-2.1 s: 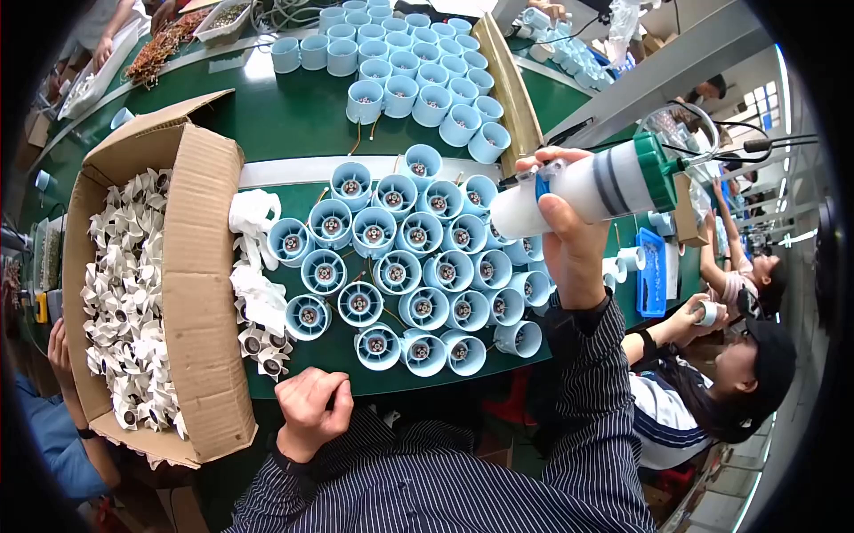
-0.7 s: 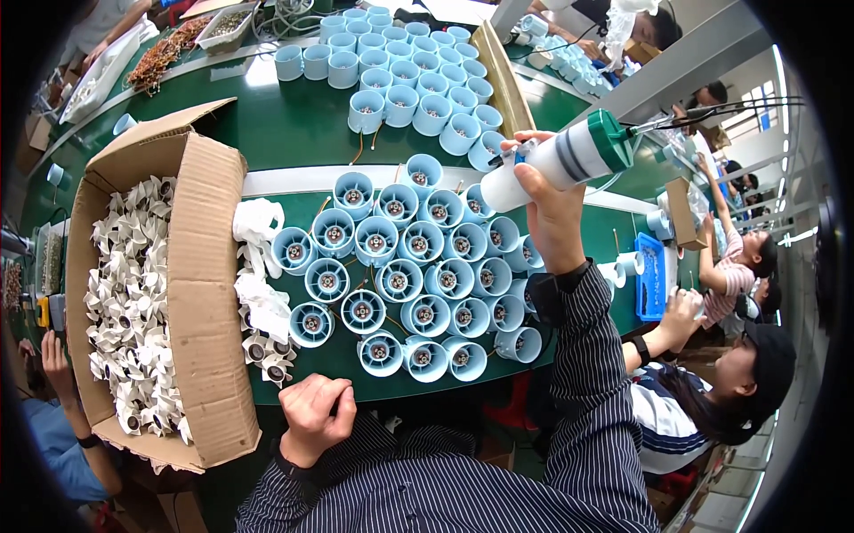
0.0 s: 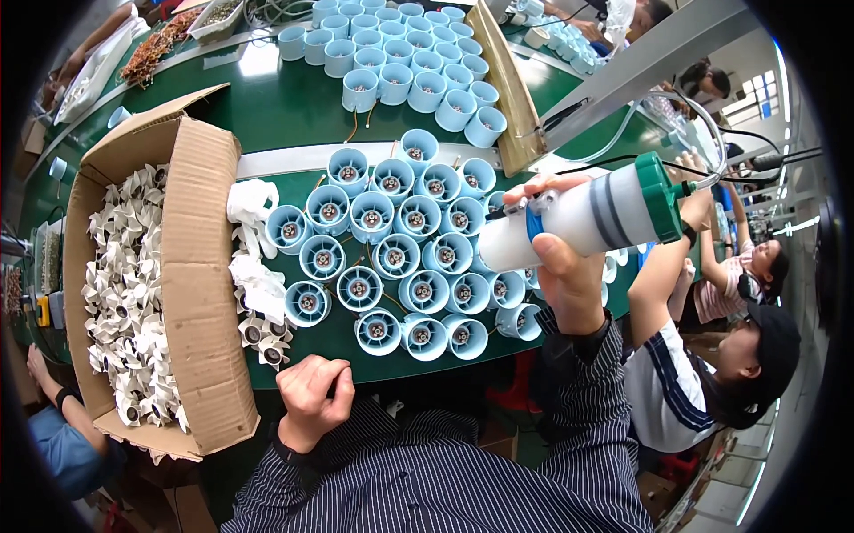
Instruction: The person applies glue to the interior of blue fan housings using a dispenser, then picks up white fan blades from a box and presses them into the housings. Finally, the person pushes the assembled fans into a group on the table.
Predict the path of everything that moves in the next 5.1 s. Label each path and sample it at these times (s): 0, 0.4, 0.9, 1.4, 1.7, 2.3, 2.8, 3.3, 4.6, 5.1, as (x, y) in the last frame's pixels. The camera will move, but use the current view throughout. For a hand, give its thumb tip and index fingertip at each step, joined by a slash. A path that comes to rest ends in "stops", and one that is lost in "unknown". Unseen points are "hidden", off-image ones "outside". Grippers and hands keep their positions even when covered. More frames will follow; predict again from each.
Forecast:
white glue dispenser with green cap: (584, 217) (545, 218) (542, 218) (545, 218) (547, 218) (570, 266) (562, 272) (562, 274) (549, 334) (552, 332)
right hand: (535, 240)/(544, 178) (492, 241)/(506, 184) (487, 242)/(503, 183) unknown

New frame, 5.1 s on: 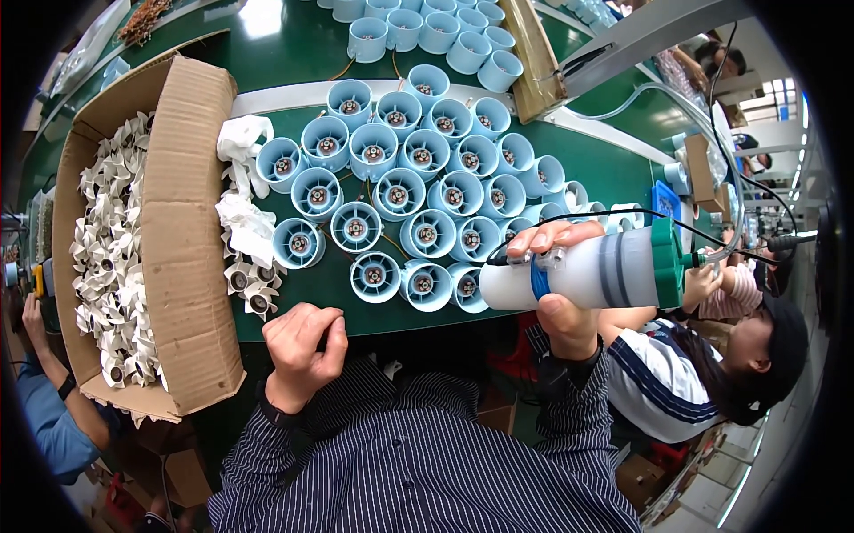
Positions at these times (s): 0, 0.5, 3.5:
white glue dispenser with green cap: (584, 274) (584, 274) (592, 176)
right hand: (536, 310)/(561, 237) (537, 311)/(562, 238) (551, 197)/(564, 111)

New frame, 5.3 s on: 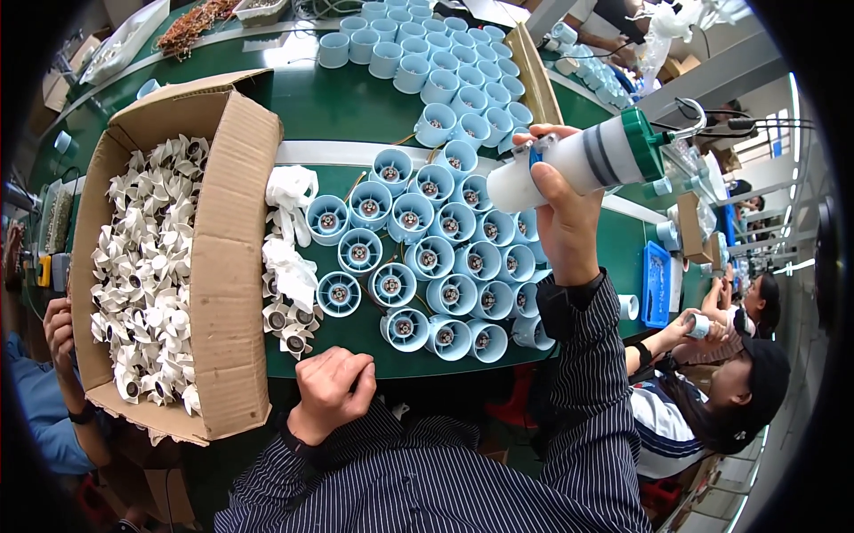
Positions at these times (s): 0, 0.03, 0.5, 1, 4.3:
white glue dispenser with green cap: (579, 163) (580, 160) (567, 148) (573, 147) (512, 121)
right hand: (535, 167)/(544, 126) (536, 164)/(545, 124) (520, 154)/(534, 122) (530, 151)/(540, 118) (460, 135)/(472, 98)

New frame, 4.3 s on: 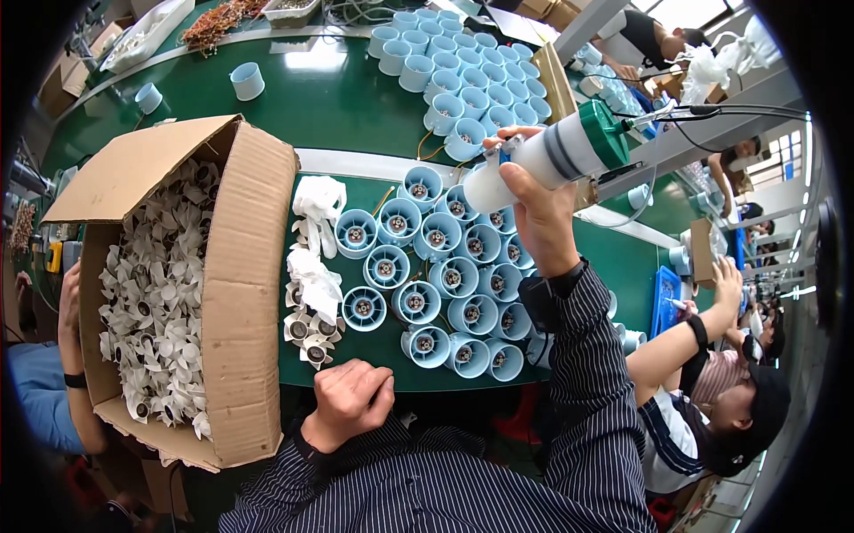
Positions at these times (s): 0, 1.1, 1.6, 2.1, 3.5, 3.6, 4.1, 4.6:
white glue dispenser with green cap: (550, 156) (525, 191) (526, 193) (541, 255) (488, 289) (481, 289) (494, 314) (506, 340)
right hand: (502, 167)/(512, 129) (472, 211)/(484, 160) (480, 214)/(490, 161) (497, 281)/(513, 214) (440, 338)/(458, 257) (434, 335)/(452, 257) unknown

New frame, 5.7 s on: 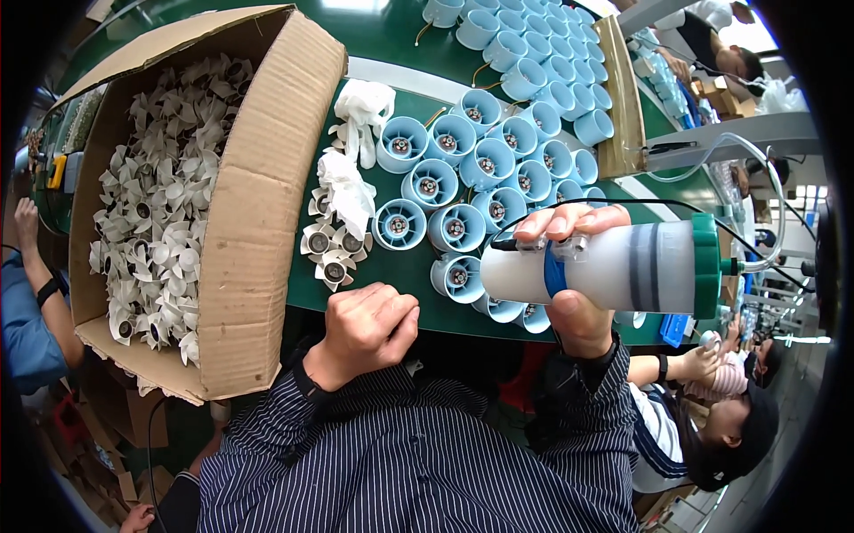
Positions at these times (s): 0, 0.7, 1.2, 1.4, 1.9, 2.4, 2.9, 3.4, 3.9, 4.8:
white glue dispenser with green cap: (604, 268) (447, 187) (435, 182) (466, 177) (502, 116) (505, 116) (561, 74) (543, 50) (562, 53) (581, 30)
right hand: (549, 317)/(578, 219) (421, 229)/(452, 139) (417, 227)/(447, 138) (444, 217)/(474, 127) (470, 144)/(493, 81) (466, 146)/(492, 84) (524, 93)/(537, 41) (500, 69)/(516, 31) (518, 65)/(533, 30) (537, 38)/(551, 14)

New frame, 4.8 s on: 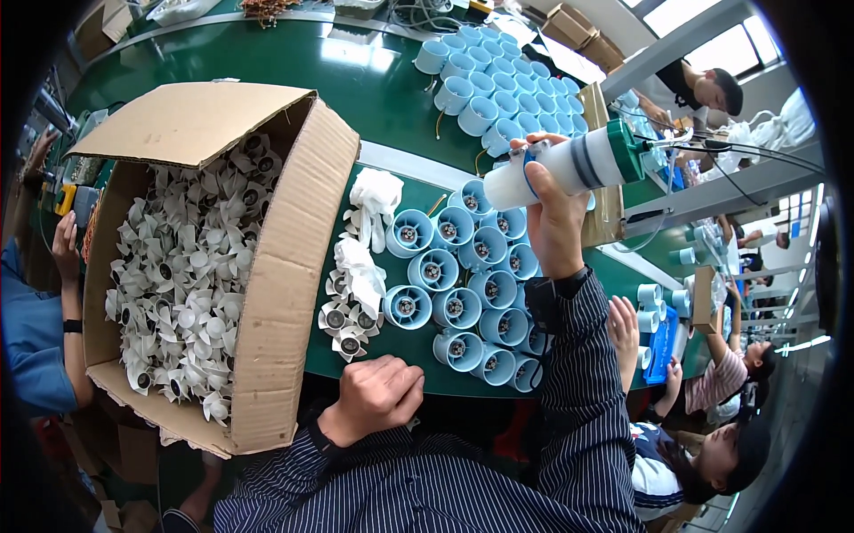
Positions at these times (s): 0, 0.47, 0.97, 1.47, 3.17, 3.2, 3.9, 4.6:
white glue dispenser with green cap: (564, 167) (567, 180) (492, 198) (487, 198) (746, 374) stops
handful of white fan blades: hidden hidden hidden hidden (213, 406) (217, 403) (169, 412) (537, 469)
right hand: (528, 167)/(541, 136) (535, 176)/(545, 134) (449, 210)/(464, 159) (445, 210)/(463, 158) (670, 430)/(681, 414) (661, 434)/(671, 418) (512, 488)/(513, 490) (558, 460)/(564, 448)

